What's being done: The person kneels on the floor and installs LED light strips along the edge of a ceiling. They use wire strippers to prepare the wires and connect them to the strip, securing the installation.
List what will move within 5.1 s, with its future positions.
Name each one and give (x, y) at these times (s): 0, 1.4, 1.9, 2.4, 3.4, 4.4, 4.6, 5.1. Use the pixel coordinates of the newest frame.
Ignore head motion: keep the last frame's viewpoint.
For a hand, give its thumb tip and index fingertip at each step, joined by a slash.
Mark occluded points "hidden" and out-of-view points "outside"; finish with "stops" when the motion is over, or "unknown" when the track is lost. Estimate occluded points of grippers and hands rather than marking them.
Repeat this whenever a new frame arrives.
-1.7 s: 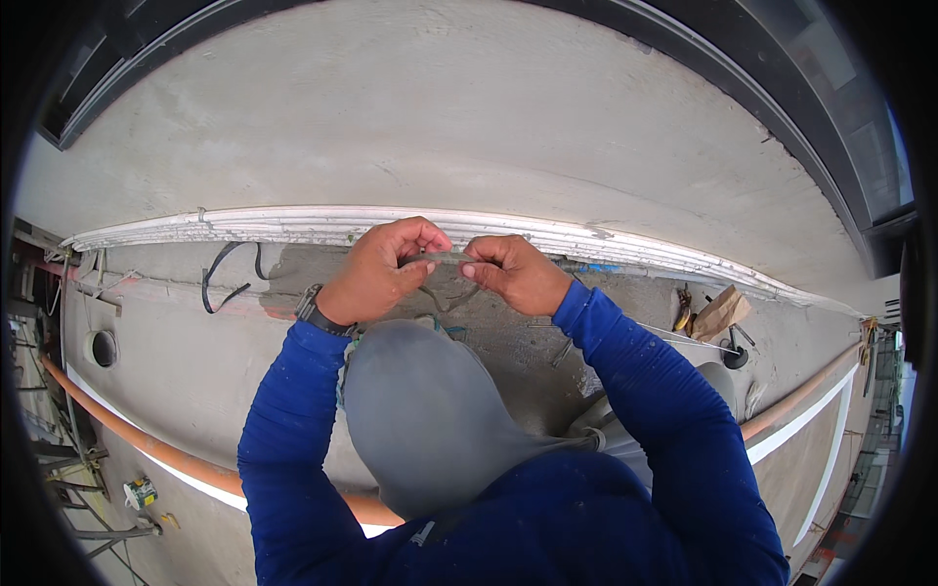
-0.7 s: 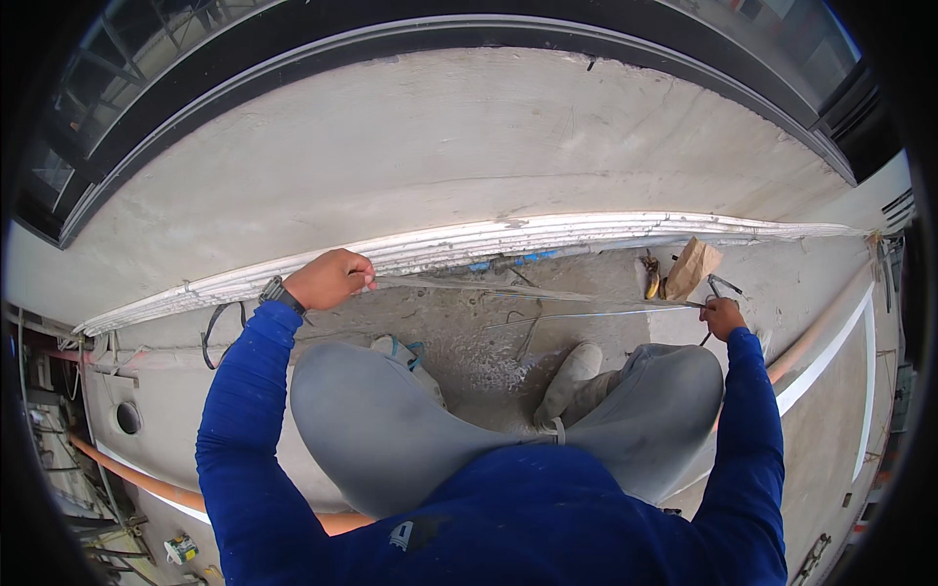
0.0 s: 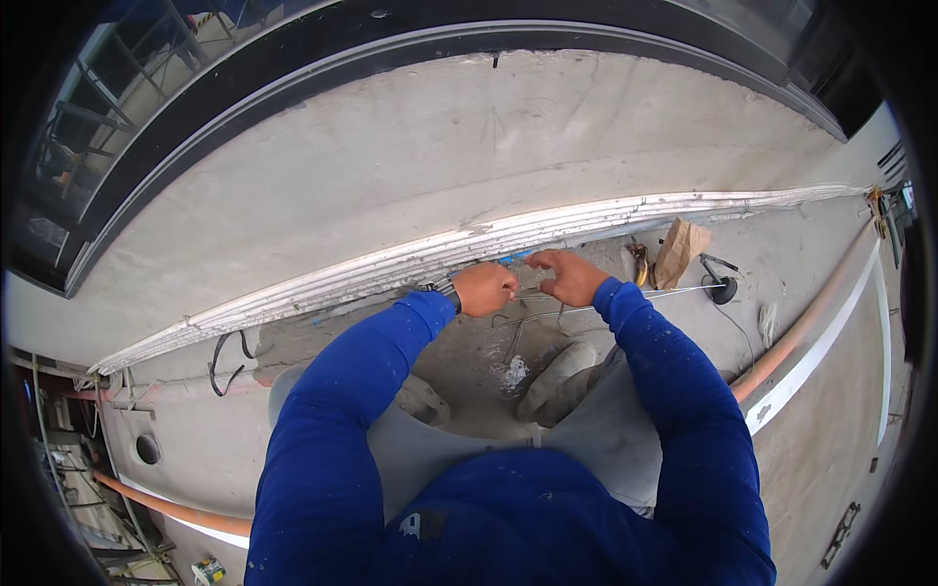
long thin metal tie wire: (525, 296) (501, 302) (475, 297) (482, 293) (480, 290) (496, 294) stops
left hand: (505, 294)/(505, 295) (475, 287)/(469, 269) (472, 288)/(469, 277) (475, 282)/(476, 271) (464, 283)/(468, 283) (484, 284)/(482, 284) stops
right hand: (556, 287)/(548, 266) (503, 308)/(504, 312) (479, 296)/(477, 298) (480, 292)/(477, 293) (484, 294)/(481, 293) (500, 297)/(500, 294) stops

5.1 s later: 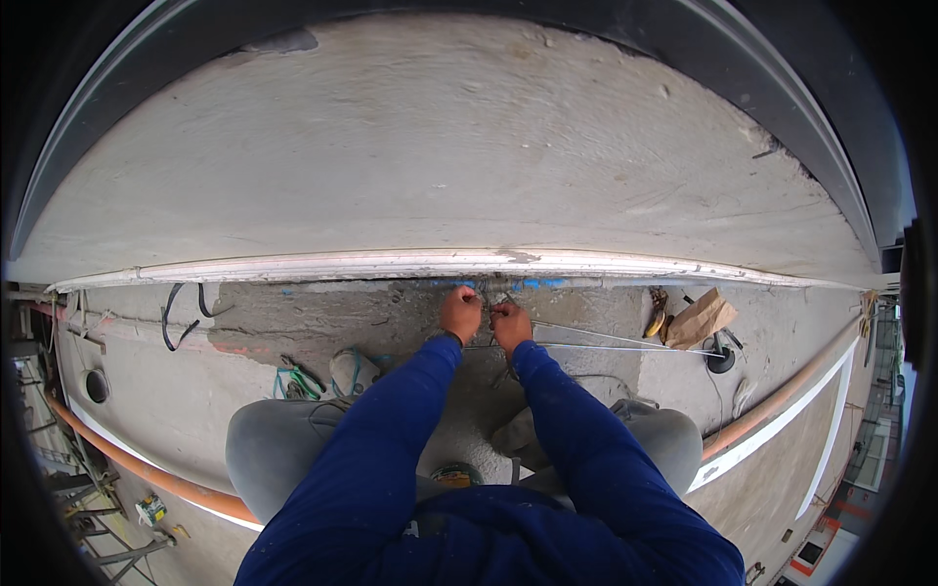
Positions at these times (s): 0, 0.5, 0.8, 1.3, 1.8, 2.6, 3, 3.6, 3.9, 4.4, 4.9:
left hand: (474, 298)/(471, 297) (473, 294)/(469, 289) (467, 289)/(461, 283) (483, 295)/(483, 290) (492, 306)/(493, 300) (492, 320)/(493, 318) (485, 313)/(483, 311) (492, 303)/(477, 312) (493, 299)/(489, 298) (498, 296)/(497, 294) (493, 302)/(488, 299)
right hand: (489, 314)/(489, 310) (488, 314)/(488, 314) (473, 321)/(470, 324) (489, 309)/(482, 314) (498, 308)/(496, 310) (493, 297)/(496, 305) (495, 299)/(497, 304) (499, 302)/(503, 301) stops

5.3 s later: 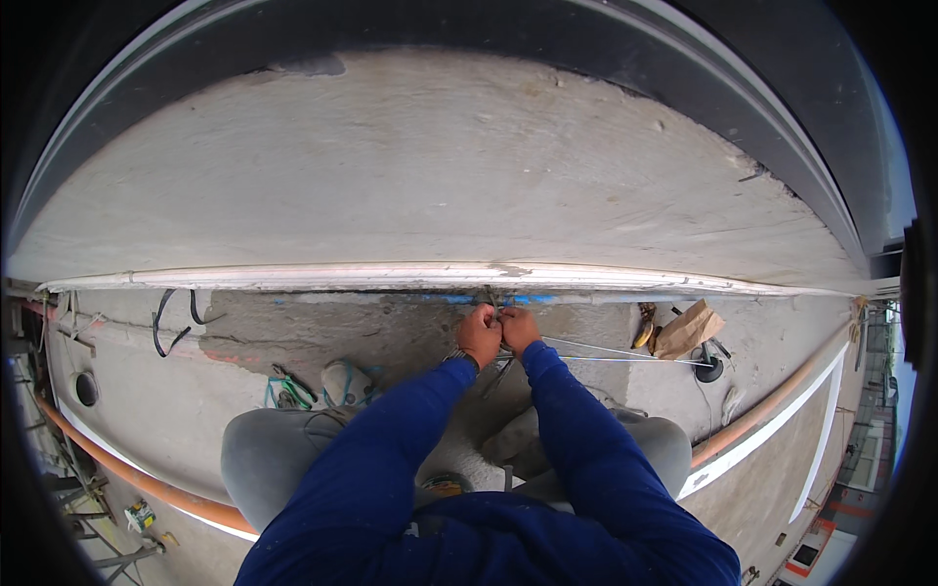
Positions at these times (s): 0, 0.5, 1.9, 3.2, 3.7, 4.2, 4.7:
long thin metal tie wire: (500, 325) (480, 331) (484, 330) (486, 316) (474, 316) stops
left hand: (489, 323)/(485, 315) (479, 341)/(478, 332) (476, 338)/(477, 332) (483, 306)/(481, 310) (467, 299)/(462, 299) (454, 295)/(451, 296) (451, 301)/(447, 305)
right hand: (493, 315)/(491, 317) (473, 313)/(480, 321) (485, 310)/(489, 311) (488, 314)/(496, 295) (478, 315)/(489, 300) (482, 316)/(485, 312) (495, 306)/(496, 306)

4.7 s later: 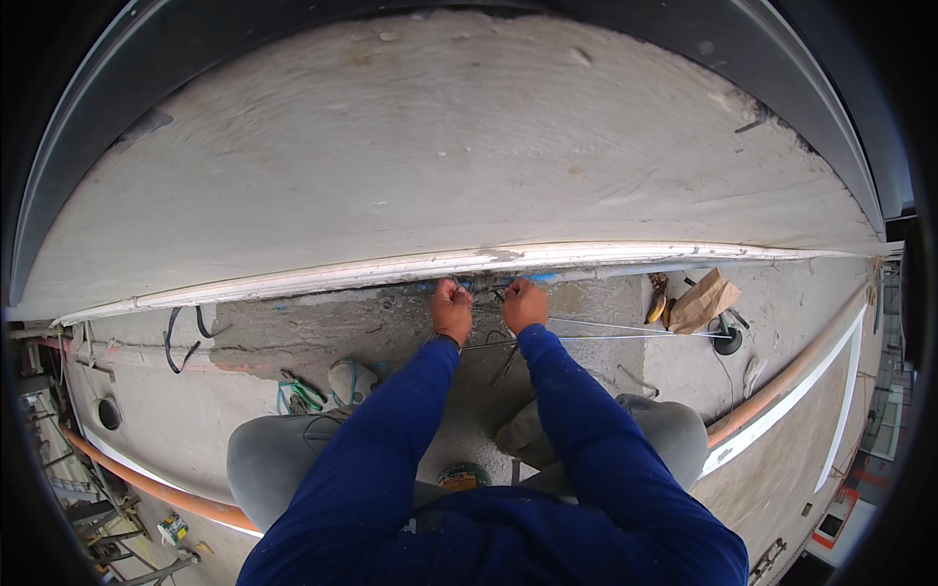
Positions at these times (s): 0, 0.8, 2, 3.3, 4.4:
long thin metal tie wire: (487, 300) (499, 305) (503, 303) (494, 306) (506, 307)
left hand: (463, 288)/(459, 292) (486, 306)/(488, 308) (497, 310)/(489, 303) (498, 319)/(500, 313) (497, 318)/(496, 310)
right hand: (509, 290)/(510, 291) (502, 288)/(499, 289) (526, 272)/(523, 281) (490, 273)/(497, 299) (498, 272)/(509, 294)

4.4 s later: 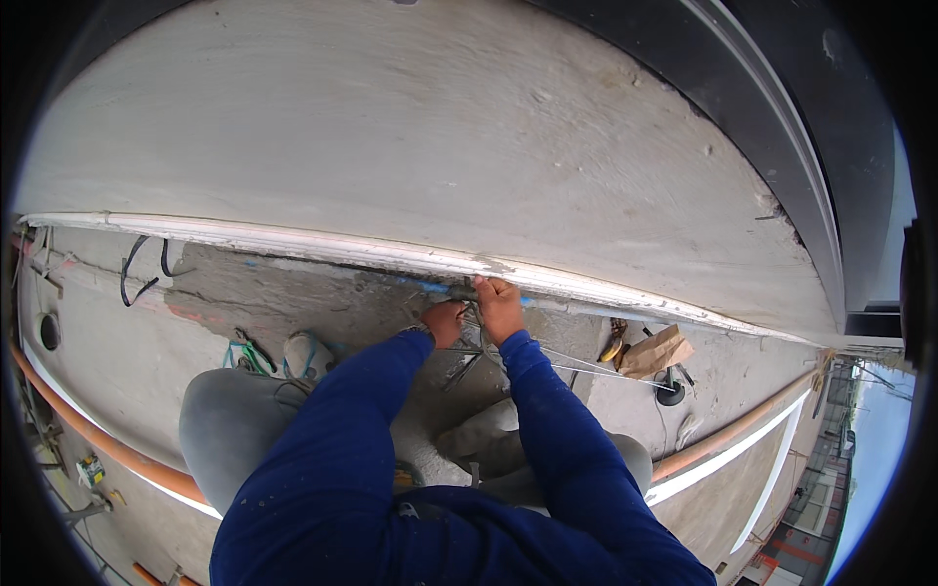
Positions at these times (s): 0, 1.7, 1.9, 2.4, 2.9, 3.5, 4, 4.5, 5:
long thin metal tie wire: (472, 315) (467, 308) (465, 307) (458, 309) (462, 308) (460, 312) (459, 315) (441, 321) (436, 336)
left hand: (459, 324)/(459, 316) (465, 293)/(466, 296) (463, 291)/(465, 293) (450, 291)/(457, 289) (453, 301)/(455, 288) (457, 301)/(462, 297) (458, 318)/(459, 311) (430, 341)/(430, 324) (417, 358)/(411, 356)
right hand: (476, 280)/(482, 303) (471, 312)/(471, 289) (468, 312)/(470, 286) (460, 314)/(464, 283) (463, 315)/(464, 283) (462, 312)/(463, 284) (470, 312)/(469, 287) (441, 338)/(438, 311) (441, 340)/(441, 326)

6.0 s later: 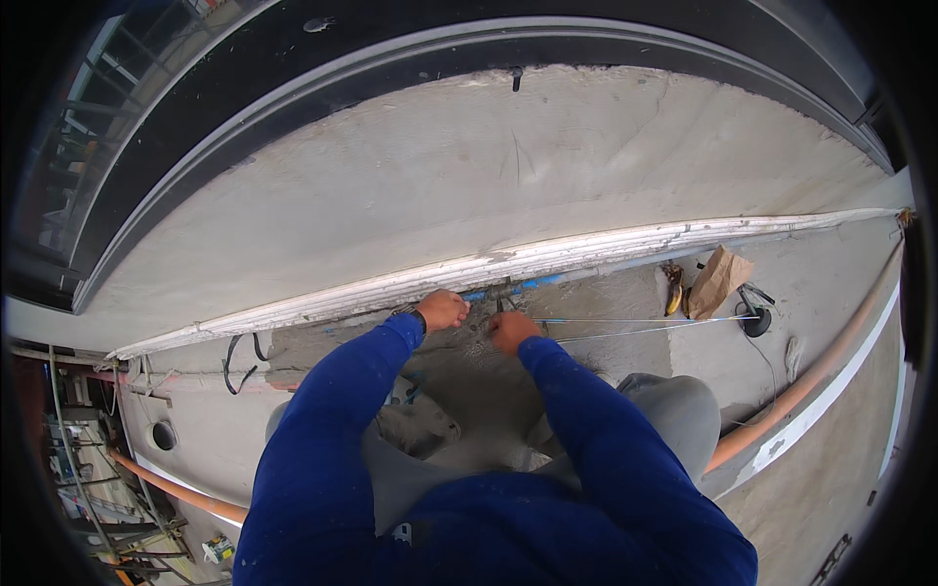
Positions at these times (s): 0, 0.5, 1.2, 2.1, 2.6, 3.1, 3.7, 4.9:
long thin metal tie wire: (481, 312) (497, 320) (510, 312) (494, 311) stops
left hand: (463, 312)/(464, 315) (494, 330)/(491, 334) (511, 308)/(510, 317) (484, 297)/(489, 309) (478, 289)/(484, 306) (471, 280)/(478, 298) (474, 287)/(478, 304) (480, 291)/(483, 308)
right hand: (493, 336)/(489, 331) (512, 296)/(515, 286) (502, 305)/(510, 292) stops

